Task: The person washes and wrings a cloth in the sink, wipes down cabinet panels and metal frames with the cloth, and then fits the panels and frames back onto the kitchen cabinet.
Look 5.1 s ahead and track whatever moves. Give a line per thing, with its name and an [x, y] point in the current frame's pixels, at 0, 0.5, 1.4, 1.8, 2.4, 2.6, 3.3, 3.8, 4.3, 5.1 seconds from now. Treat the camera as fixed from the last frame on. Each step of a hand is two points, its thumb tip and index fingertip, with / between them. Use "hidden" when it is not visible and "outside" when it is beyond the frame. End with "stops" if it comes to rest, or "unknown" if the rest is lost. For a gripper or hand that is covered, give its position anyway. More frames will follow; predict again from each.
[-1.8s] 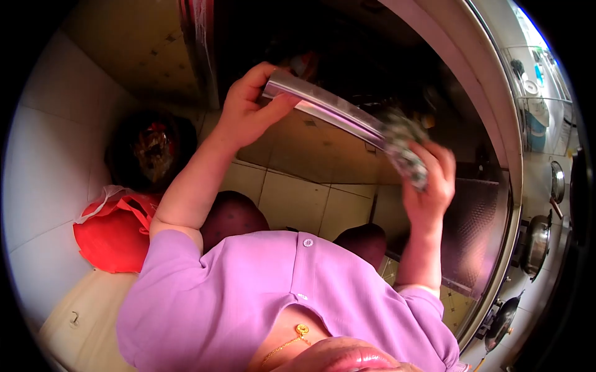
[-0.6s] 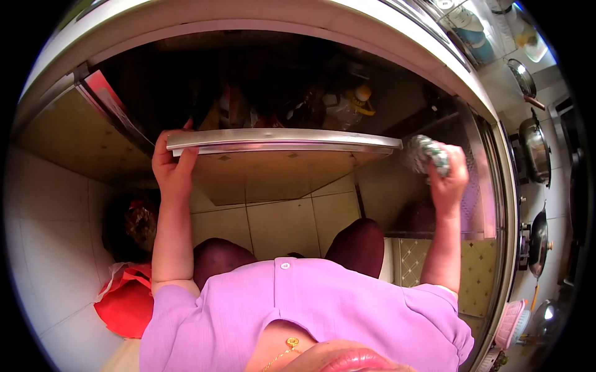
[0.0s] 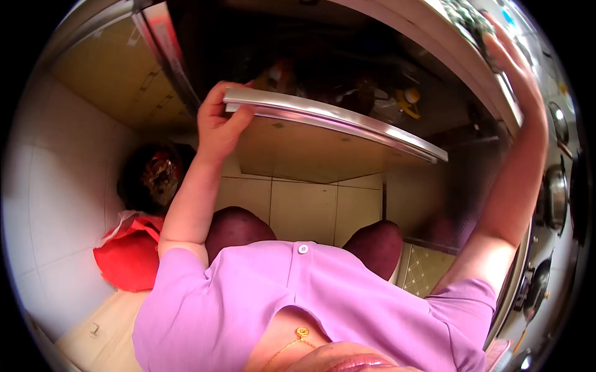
olive cabinet door with metal trim: [317, 147] [294, 133] [295, 166] [303, 147] [292, 162] [290, 171] [331, 197] [299, 185] [278, 169] [256, 134]
left hand: [252, 104]/[247, 93] [253, 106]/[234, 64] [249, 168]/[236, 169] [285, 137]/[245, 139] [288, 136]/[244, 152] [289, 157]/[245, 162] [285, 171]/[213, 161] [249, 163]/[193, 144] [212, 165]/[136, 124] [145, 83]/[120, 103]
right hand: [491, 35]/[487, 16] [395, 160]/[381, 125] [371, 182]/[356, 172] [371, 159]/[363, 145] [359, 182]/[354, 168] [354, 199]/[350, 177] [386, 197]/[384, 211] [367, 200]/[368, 211] [367, 176]/[364, 195] [369, 133]/[373, 144]

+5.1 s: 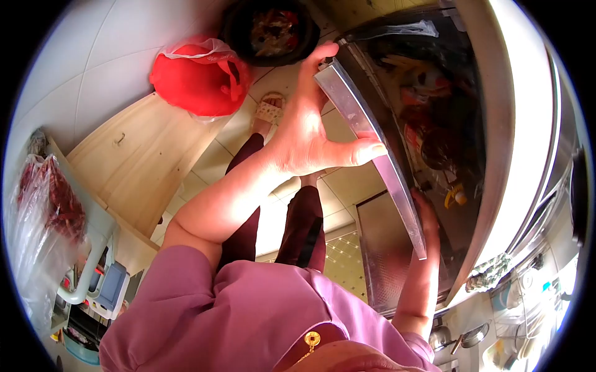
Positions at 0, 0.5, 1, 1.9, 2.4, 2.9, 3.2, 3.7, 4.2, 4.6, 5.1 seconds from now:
olive cabinet door with metal trim: [374, 144] [377, 143] [376, 157] [392, 155] [422, 150] [422, 142] [428, 148] [422, 144] [413, 144] [415, 129] [414, 123]
left hand: [375, 155]/[335, 53] [374, 157]/[343, 49] [387, 208]/[358, 79] [409, 190]/[382, 77] [448, 174]/[392, 52] [471, 170]/[403, 50] [472, 167]/[407, 55] [464, 157]/[405, 47] [441, 165]/[390, 50] [436, 137]/[382, 23] [430, 123]/[402, 28]
right hand: [415, 191]/[409, 196] [415, 194]/[410, 198] [416, 212]/[410, 216] [420, 205]/[414, 209] [442, 201]/[432, 199] [461, 204]/[448, 197] [469, 203]/[454, 193] [474, 201]/[455, 188] [449, 208]/[422, 206] [442, 191]/[407, 195] [453, 183]/[410, 190]

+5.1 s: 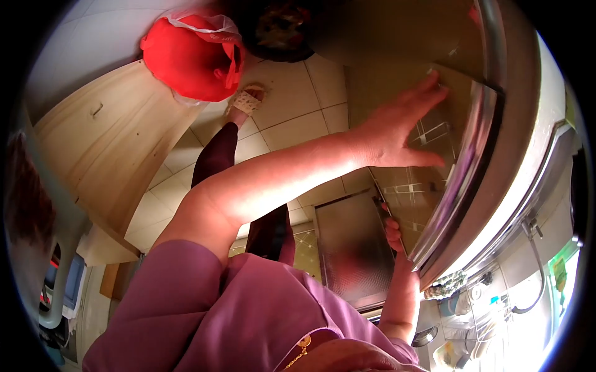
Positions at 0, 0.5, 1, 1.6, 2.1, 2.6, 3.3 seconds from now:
olive cabinet door with metal trim: [410, 156] [415, 152] [418, 142] [416, 145] [413, 141] [402, 135] [391, 135]
left hand: [436, 171]/[441, 87] [441, 164]/[449, 93] [447, 170]/[464, 111] [441, 181]/[463, 117] [432, 167]/[454, 108] [417, 152]/[427, 98] [399, 106]/[407, 65]
right hand: [424, 208]/[386, 208] [419, 211]/[388, 211] [426, 210]/[398, 206] [420, 215]/[397, 206] [406, 203]/[389, 193] [407, 192]/[385, 185] [401, 193]/[380, 182]

